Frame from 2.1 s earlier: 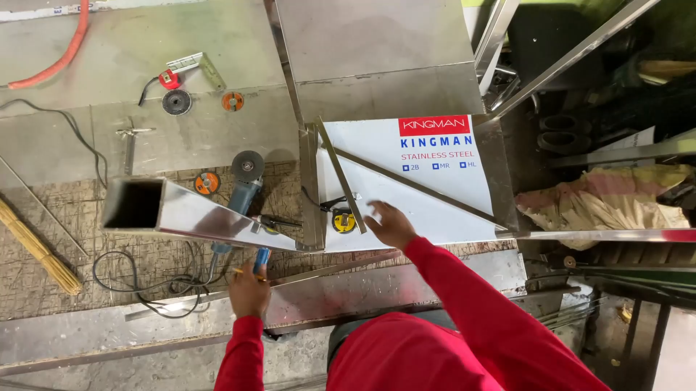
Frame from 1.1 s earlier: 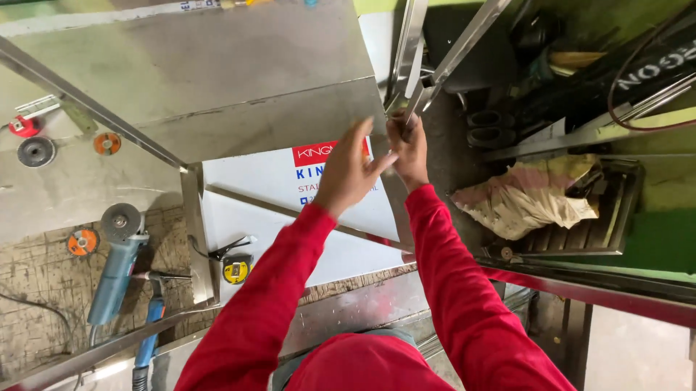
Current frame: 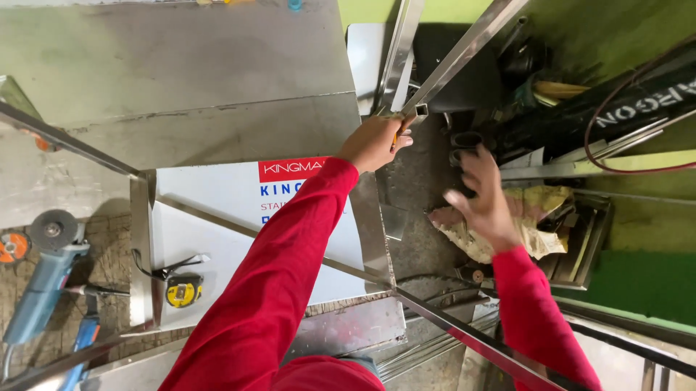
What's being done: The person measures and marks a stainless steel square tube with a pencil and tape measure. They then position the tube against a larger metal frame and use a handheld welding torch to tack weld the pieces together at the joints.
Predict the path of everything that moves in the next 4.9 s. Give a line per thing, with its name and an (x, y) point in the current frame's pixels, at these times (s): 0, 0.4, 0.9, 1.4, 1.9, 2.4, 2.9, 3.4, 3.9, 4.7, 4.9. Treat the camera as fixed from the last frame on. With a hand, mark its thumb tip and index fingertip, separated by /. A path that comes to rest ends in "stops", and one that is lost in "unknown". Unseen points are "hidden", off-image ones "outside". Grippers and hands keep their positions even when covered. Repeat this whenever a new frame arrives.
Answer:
short stainless steel square tube: (411, 116) (418, 113) (415, 106) (414, 106) (415, 103) (421, 92) (420, 92) (422, 91) (418, 94) (419, 95) (416, 103)
yellow pencil: (395, 140) (389, 136) (382, 131) (380, 132) (375, 139) (420, 117) (421, 115) (430, 95) (416, 118) (419, 117) (389, 116)
left hand: (409, 138)/(398, 138) (389, 151)/(385, 151) (391, 141)/(392, 120) (393, 147)/(387, 124) (387, 129)/(385, 116) (434, 107)/(433, 101) (431, 107)/(432, 103) (433, 107)/(434, 104) (424, 107)/(426, 108) (427, 107)/(431, 105) (401, 104)/(405, 107)
right hand: (444, 193)/(482, 146) (404, 107)/(402, 89) (394, 95)/(393, 103) (397, 88)/(394, 106) (399, 89)/(394, 105) (404, 87)/(406, 102) (443, 135)/(442, 148) (460, 166)/(458, 176) (396, 92)/(394, 104) (396, 92)/(391, 94) (394, 91)/(394, 101)

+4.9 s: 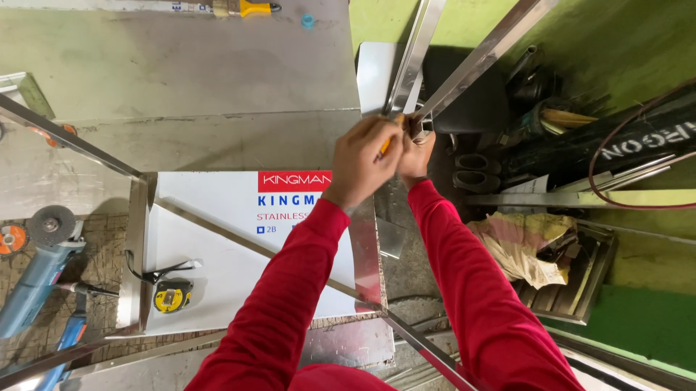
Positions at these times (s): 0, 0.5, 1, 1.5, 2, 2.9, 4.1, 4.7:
short stainless steel square tube: (416, 130) (419, 131) (422, 130) (415, 147) (419, 257) (429, 308) (411, 321) (418, 329)
yellow pencil: (387, 142) (398, 144) (362, 177) (332, 204) (365, 260) (335, 258) (358, 287) hidden
left hand: (400, 132)/(403, 134) (405, 136)/(407, 139) (412, 133)/(406, 132) (346, 200)/(346, 194) (378, 277)/(382, 262) (329, 274)/(334, 272) (371, 313)/(373, 298) outside
right hand: (396, 116)/(396, 126) (400, 120)/(398, 130) (399, 119)/(396, 133) (403, 132)/(417, 109) (415, 243)/(404, 229) (436, 306)/(422, 284) (399, 342)/(419, 340) (397, 323)/(414, 326)

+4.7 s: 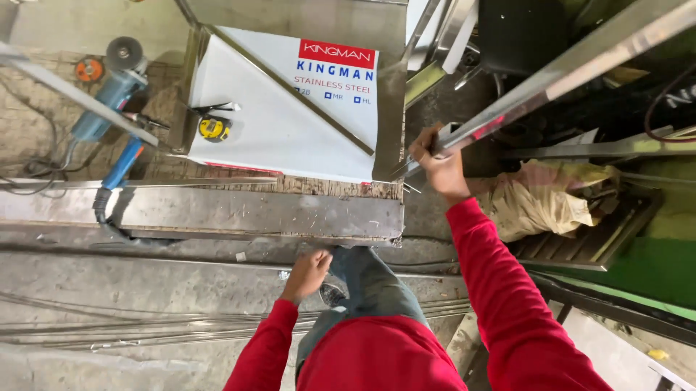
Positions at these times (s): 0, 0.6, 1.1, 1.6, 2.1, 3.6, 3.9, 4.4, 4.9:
short stainless steel square tube: (426, 152) (426, 142) (439, 134) (420, 148) (422, 158) (423, 155) (416, 153) (413, 161) (404, 170)
left hand: (331, 262)/(328, 262) (338, 266)/(336, 261) (427, 166)/(416, 162) (421, 163)/(417, 166) (422, 150)/(421, 154) (424, 147)/(425, 151) (423, 149)/(418, 156) (419, 164)/(416, 173) (412, 178)/(410, 187)
right hand: (407, 147)/(423, 147) (404, 152)/(418, 156) (441, 165)/(432, 144) (460, 155)/(439, 147) (450, 163)/(430, 162) (470, 155)/(454, 150) (455, 158)/(451, 141) (461, 150)/(458, 132) (469, 140)/(451, 133)

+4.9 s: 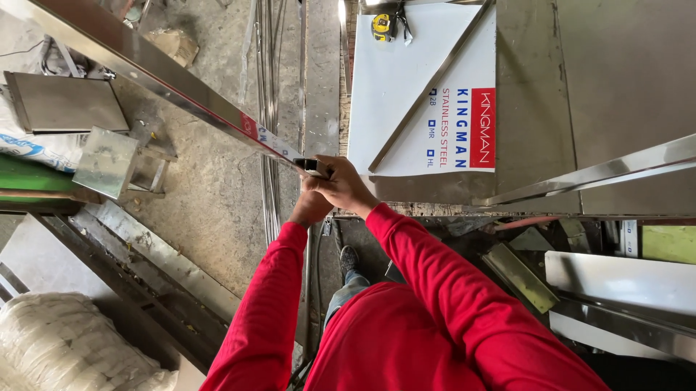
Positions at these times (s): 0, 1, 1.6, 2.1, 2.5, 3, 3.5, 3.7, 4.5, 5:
left hand: (335, 205)/(327, 204) (324, 204)/(320, 181) (329, 200)/(321, 180) (329, 202)/(321, 182) (328, 204)/(320, 183) (322, 204)/(319, 182) (325, 204)/(319, 182) (321, 203)/(318, 179) (316, 213)/(317, 186) (317, 217)/(316, 187)
right hand: (295, 184)/(321, 184) (301, 185)/(312, 185) (299, 183)/(310, 179) (300, 185)/(302, 177) (301, 184)/(307, 180) (301, 182)/(300, 180) (299, 184)/(311, 185) (299, 184)/(310, 184) (300, 185)/(311, 182) (299, 186)/(308, 178)

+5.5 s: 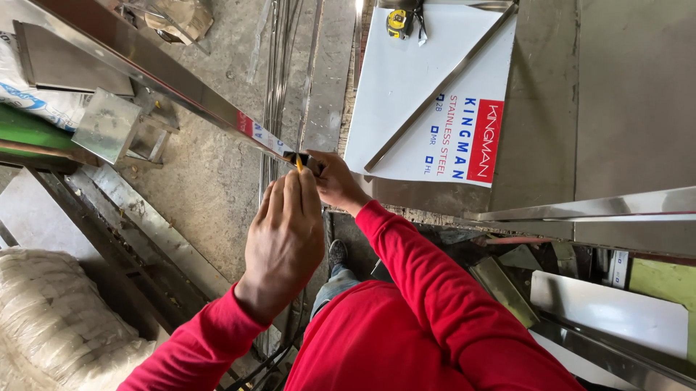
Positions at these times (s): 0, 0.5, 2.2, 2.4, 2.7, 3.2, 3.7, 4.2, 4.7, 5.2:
short stainless steel square tube: (309, 163) (307, 161) (413, 232) (410, 234) (370, 244) (428, 174) (414, 136) (420, 147) (414, 145) (404, 224)
yellow pencil: (299, 165) (304, 228) (398, 148) stops
left hand: (304, 206)/(304, 174) (311, 255)/(308, 236) (394, 179)/(399, 149) (385, 237)/(398, 223) (357, 235)/(361, 240) (255, 217)/(265, 210) (245, 205)/(251, 197) (254, 249)/(252, 242) (256, 146)/(263, 141) outside
right hand: (289, 173)/(305, 180) (296, 180)/(291, 172) (418, 245)/(421, 232) (415, 247)/(417, 234) (374, 253)/(381, 242) (423, 165)/(424, 169) (397, 157)/(421, 131) (403, 179)/(417, 166) (403, 174)/(417, 152) (387, 217)/(392, 235)

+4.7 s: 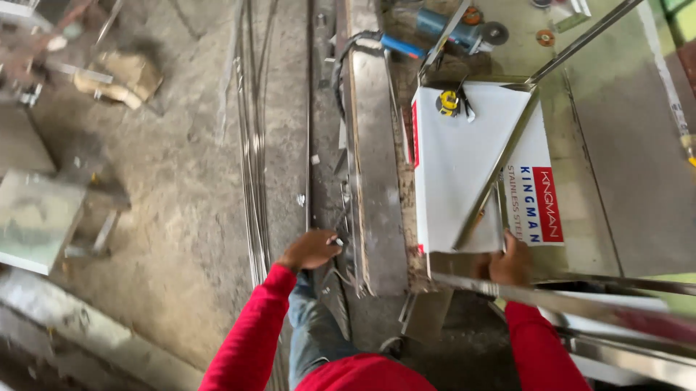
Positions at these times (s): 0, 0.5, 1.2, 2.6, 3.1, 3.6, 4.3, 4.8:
short stainless steel square tube: (503, 223) (516, 302) outside (645, 320) (625, 306) (627, 278) (585, 258) (574, 271)
blue-handled welding torch: (401, 47) (401, 47) (386, 57) (317, 380) (386, 338) (411, 203) (443, 204) (432, 213)
left hand: (343, 246)/(338, 236) (373, 73)/(377, 52) (367, 61)/(365, 57) (333, 380)/outside (421, 339)/(422, 343) (414, 242)/(416, 213) (438, 223)/(438, 199) (429, 236)/(420, 208)
right hand: (500, 252)/(507, 229) (498, 298)/(502, 314) outside (604, 323)/(612, 297) (640, 324)/(641, 307) (641, 311)/(646, 290) (597, 284)/(589, 277) (593, 288)/(577, 277)

